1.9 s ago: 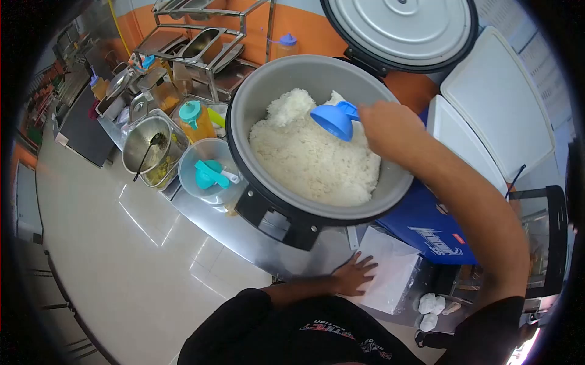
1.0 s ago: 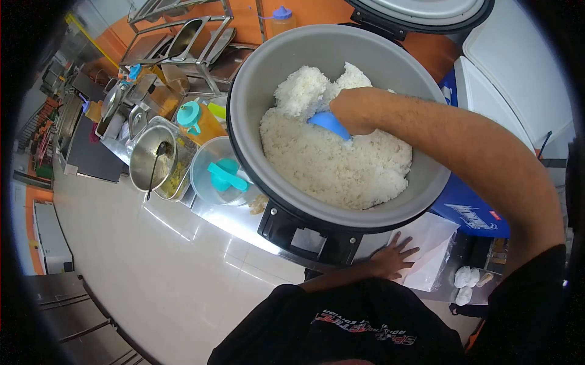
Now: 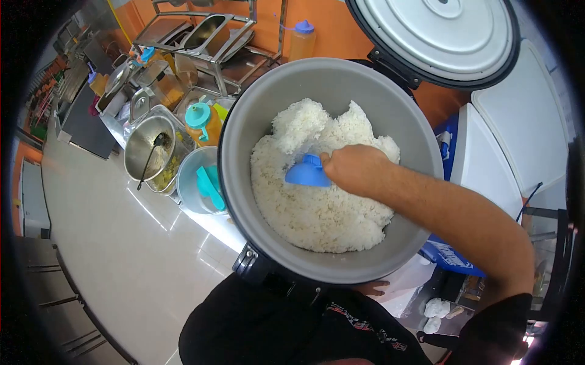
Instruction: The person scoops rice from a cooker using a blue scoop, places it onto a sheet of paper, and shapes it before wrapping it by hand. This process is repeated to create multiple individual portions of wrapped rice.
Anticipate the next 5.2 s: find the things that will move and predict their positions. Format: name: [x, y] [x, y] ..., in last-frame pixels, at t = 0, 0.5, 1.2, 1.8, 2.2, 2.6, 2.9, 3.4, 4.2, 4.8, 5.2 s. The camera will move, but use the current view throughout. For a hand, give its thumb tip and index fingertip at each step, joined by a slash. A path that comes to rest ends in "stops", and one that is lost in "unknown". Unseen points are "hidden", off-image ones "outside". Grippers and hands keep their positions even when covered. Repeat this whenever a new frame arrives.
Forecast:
blue plastic rice scoop: [309, 172] [300, 190] [287, 213] [286, 213] [316, 216] [399, 185] [442, 221] [443, 302] [419, 295] [406, 288] [406, 290]
scooped portion of white rice: hidden hidden [279, 230] [274, 227] [297, 227] [364, 149] [423, 153] [450, 281] [419, 278] hidden hidden
right hand: [342, 169]/[337, 162] [345, 192]/[322, 172] [334, 225]/[314, 198] [328, 230]/[323, 210] [363, 226]/[355, 217] [415, 214]/[395, 210] [457, 248]/[427, 242] [446, 316]/[435, 306] [417, 304]/[414, 296] [406, 305]/[414, 292] [406, 307]/[416, 293]

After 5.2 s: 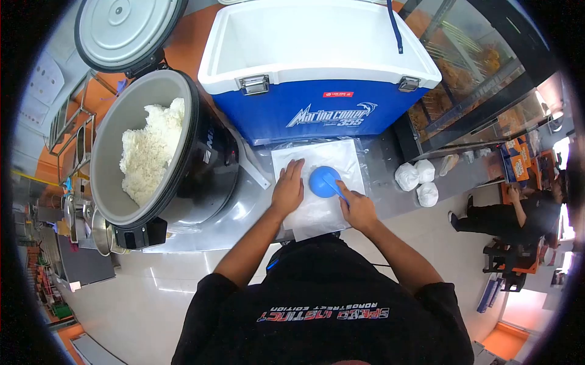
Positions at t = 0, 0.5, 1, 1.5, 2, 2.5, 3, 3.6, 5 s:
blue plastic rice scoop: [327, 183] [324, 179] [327, 188] [329, 189] [332, 194] [325, 171] [359, 162] [384, 167] [384, 167]
white wrapping paper sheet: [319, 187] [319, 187] [319, 187] [319, 187] [319, 187] [319, 187] [319, 187] [325, 189] [326, 164]
left hand: [299, 179]/[299, 157] [296, 172]/[307, 158] [299, 171]/[310, 155] [299, 179]/[305, 160] [298, 188]/[298, 169] [294, 191]/[296, 173] [299, 193]/[299, 174] [298, 230]/[300, 223] [314, 161]/[310, 147]
right hand: [345, 199]/[338, 178] [339, 186]/[337, 165] [352, 206]/[341, 183] [346, 204]/[341, 184] [352, 205]/[348, 188] [344, 170]/[335, 156] [378, 171]/[371, 159] [375, 202]/[377, 178] [337, 204]/[332, 186]

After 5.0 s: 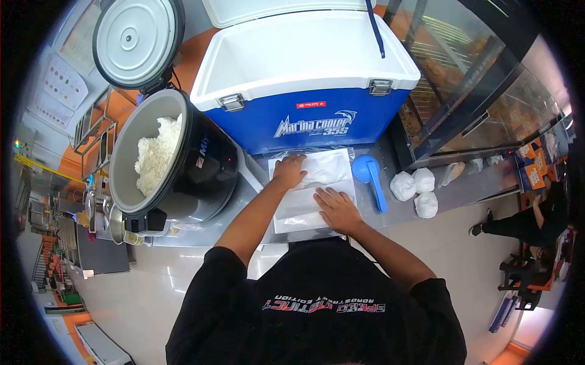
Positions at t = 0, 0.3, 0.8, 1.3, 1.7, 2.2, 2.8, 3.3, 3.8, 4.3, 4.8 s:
white wrapping paper sheet: [314, 172] [314, 173] [313, 194] [315, 198] [316, 198] [313, 199] [320, 198] [327, 197] [317, 201] [315, 197] [316, 196]
left hand: [305, 170]/[303, 156] [307, 179]/[304, 169] [310, 189]/[314, 185] [301, 195]/[307, 183] [292, 202]/[301, 191] [282, 200]/[288, 196] [315, 190]/[314, 172] [323, 200]/[322, 180] [301, 220]/[299, 194] [293, 200]/[294, 196] [298, 194]/[294, 183]
right hand: [322, 210]/[317, 193] [321, 208]/[317, 191] [323, 198]/[317, 185] [333, 196]/[328, 186] [337, 190]/[334, 185] [336, 191]/[332, 187] [335, 185]/[328, 176] [346, 181]/[338, 170] [345, 205]/[333, 189] [337, 194]/[334, 193] [333, 189]/[330, 179]

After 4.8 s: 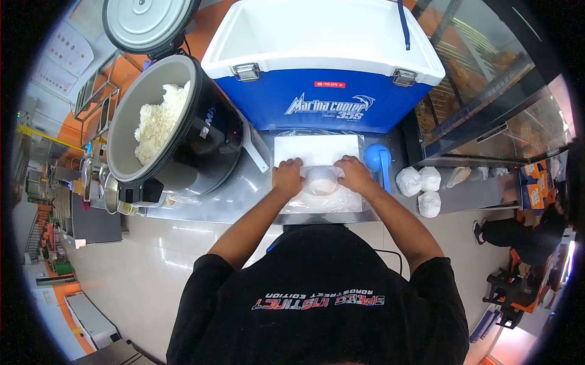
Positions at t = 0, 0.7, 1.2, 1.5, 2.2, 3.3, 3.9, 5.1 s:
white wrapping paper sheet: [320, 180] [321, 180] [321, 182] [319, 182] [321, 186] [321, 184] [326, 169] [321, 155]
left hand: [303, 176]/[299, 164] [300, 178]/[299, 173] [303, 179]/[301, 174] [302, 177]/[302, 171] [303, 192]/[305, 187] [311, 191]/[308, 184] [315, 174]/[317, 172] [309, 148]/[317, 143]
right hand: [339, 175]/[337, 164] [341, 181]/[339, 176] [344, 196]/[339, 183] [338, 205]/[340, 184] [338, 202]/[339, 184] [326, 194]/[320, 168] [332, 168]/[323, 154] [354, 160]/[336, 132]

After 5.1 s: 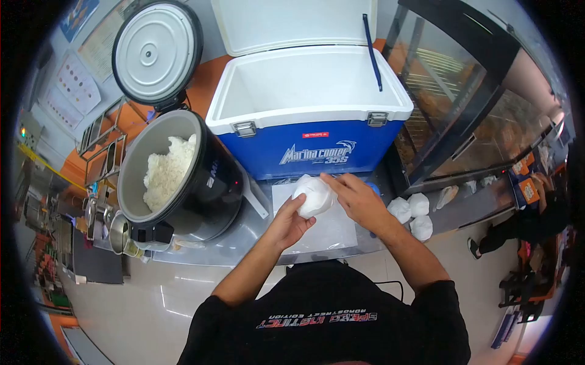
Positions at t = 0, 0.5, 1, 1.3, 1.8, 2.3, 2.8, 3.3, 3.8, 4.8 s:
white wrapping paper sheet: [313, 196] [329, 196] [379, 214] [447, 207] [432, 206] stops
left hand: [302, 191]/[308, 187] [337, 203]/[331, 182] [377, 213]/[375, 197] [372, 218]/[367, 195] [322, 224]/[316, 213] [312, 242]/[302, 222] [284, 227]/[271, 222] [281, 224]/[279, 223] [283, 223]/[281, 214] [279, 220]/[282, 219]
right hand: [341, 197]/[322, 175] [357, 207]/[362, 184] [396, 214]/[393, 202] [452, 202]/[453, 198] [438, 203]/[444, 200] [375, 207]/[379, 197] [343, 225]/[352, 207] [340, 218]/[347, 210] [340, 211]/[353, 204] [347, 203]/[347, 205]

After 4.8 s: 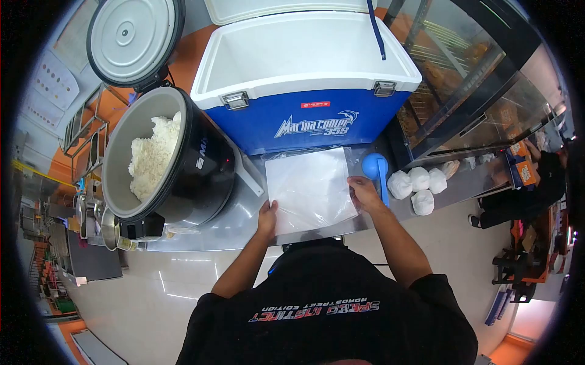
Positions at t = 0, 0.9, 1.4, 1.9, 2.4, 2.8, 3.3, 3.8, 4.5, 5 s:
blue plastic rice scoop: [378, 172] [378, 172] [378, 172] [378, 172] [378, 172] [378, 172] [378, 172] [384, 164] [122, 148] [147, 178]
white wrapping paper sheet: [310, 190] [400, 171] [308, 201] [315, 184] [308, 197] [310, 190] [311, 192] [307, 196] stops
left hand: [276, 198]/[279, 196] [274, 196]/[277, 194] [272, 198]/[277, 195] [262, 193]/[261, 186] [273, 214]/[282, 210] [270, 208]/[280, 201] [295, 209]/[300, 201] [301, 213]/[299, 196] [115, 246]/[109, 235] [122, 232]/[120, 216]
right hand: [347, 177]/[347, 179] [455, 163]/[449, 150] [342, 183]/[342, 188] [366, 169]/[364, 166] [338, 193]/[335, 185] [316, 209]/[313, 190] [333, 198]/[335, 178] [390, 185]/[395, 168] [128, 135]/[129, 127] [153, 166]/[153, 161]

